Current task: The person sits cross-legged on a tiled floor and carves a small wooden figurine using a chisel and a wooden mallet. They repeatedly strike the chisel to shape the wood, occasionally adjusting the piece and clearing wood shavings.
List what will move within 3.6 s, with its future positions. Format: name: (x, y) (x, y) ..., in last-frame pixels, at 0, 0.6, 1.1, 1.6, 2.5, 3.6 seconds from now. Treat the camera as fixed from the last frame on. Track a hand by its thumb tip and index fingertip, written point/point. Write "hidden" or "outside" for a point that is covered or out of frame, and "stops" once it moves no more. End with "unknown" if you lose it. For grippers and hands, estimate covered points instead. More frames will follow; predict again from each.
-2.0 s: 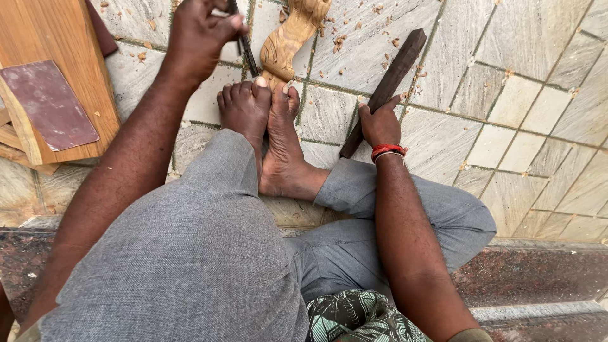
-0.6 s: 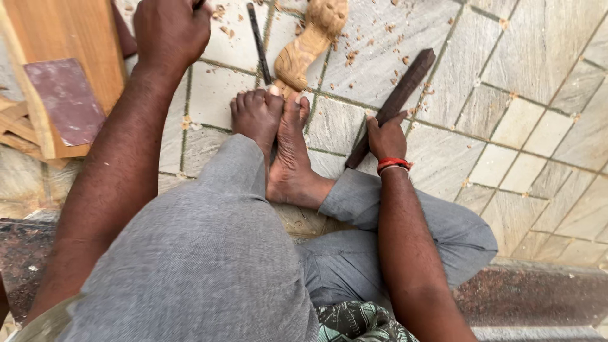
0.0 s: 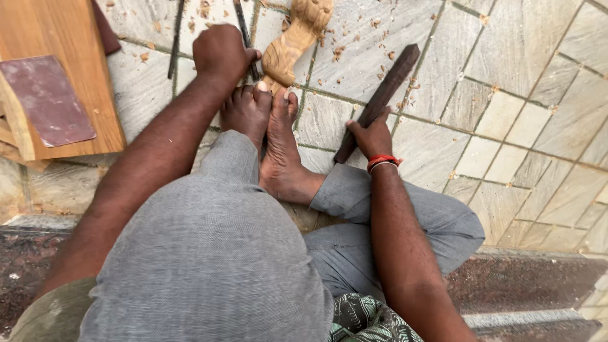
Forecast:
dark wooden mallet stick: (377, 103) (378, 103) (378, 101) (381, 99) (396, 82) (402, 87)
flat dark metal chisel: (246, 38) (241, 38) (240, 36) (243, 39) (311, 37) (317, 38)
left hand: (258, 53)/(231, 53) (241, 46)/(217, 41) (239, 55)/(222, 51) (240, 28)/(231, 28) (305, 37)/(301, 35) (305, 45)/(310, 36)
right hand: (351, 123)/(394, 108) (349, 126)/(393, 111) (348, 125)/(393, 109) (358, 117)/(381, 109) (389, 93)/(400, 79) (371, 111)/(415, 77)

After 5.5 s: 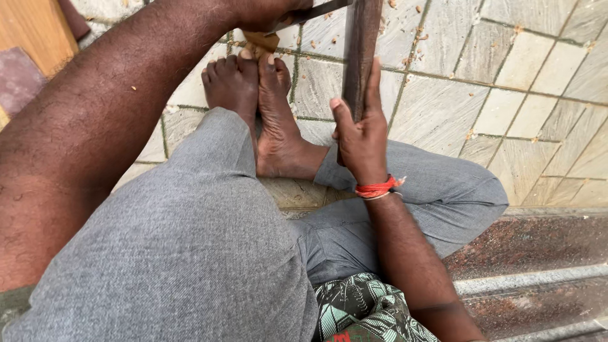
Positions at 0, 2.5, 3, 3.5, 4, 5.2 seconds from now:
dark wooden mallet stick: (359, 62) (379, 50) (385, 56) (393, 51) (351, 54) (352, 68)
flat dark metal chisel: hidden hidden hidden outside (300, 8) (298, 29)
right hand: (343, 99)/(394, 61) (354, 105)/(393, 45) (360, 110)/(410, 57) (355, 105)/(403, 54) (339, 118)/(378, 61) (324, 120)/(351, 101)

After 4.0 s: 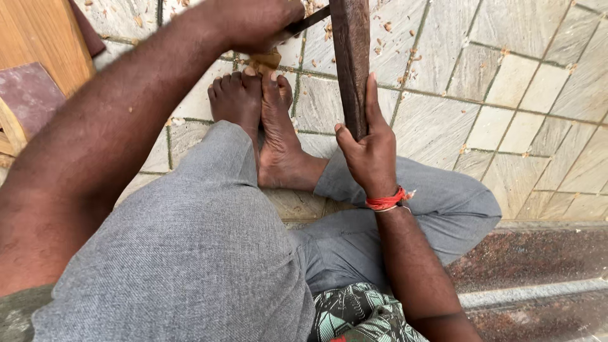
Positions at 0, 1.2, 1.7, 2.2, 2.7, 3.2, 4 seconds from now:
dark wooden mallet stick: (352, 66) (353, 80) (401, 61) (374, 64) (359, 70) (400, 60) (380, 72)
flat dark metal chisel: (304, 23) (302, 42) (302, 35) (300, 31) (296, 30) (300, 18) (299, 29)
left hand: (294, 37)/(294, 27) (330, 36)/(324, 43) (327, 24)/(323, 34) (324, 16)/(318, 27) (317, 13)/(313, 26) (325, 2)/(320, 14) (314, 17)/(307, 22)
right hand: (340, 126)/(378, 74) (326, 128)/(352, 110) (351, 113)/(372, 104) (341, 112)/(366, 91) (346, 122)/(366, 97) (362, 115)/(378, 97) (350, 111)/(368, 93)

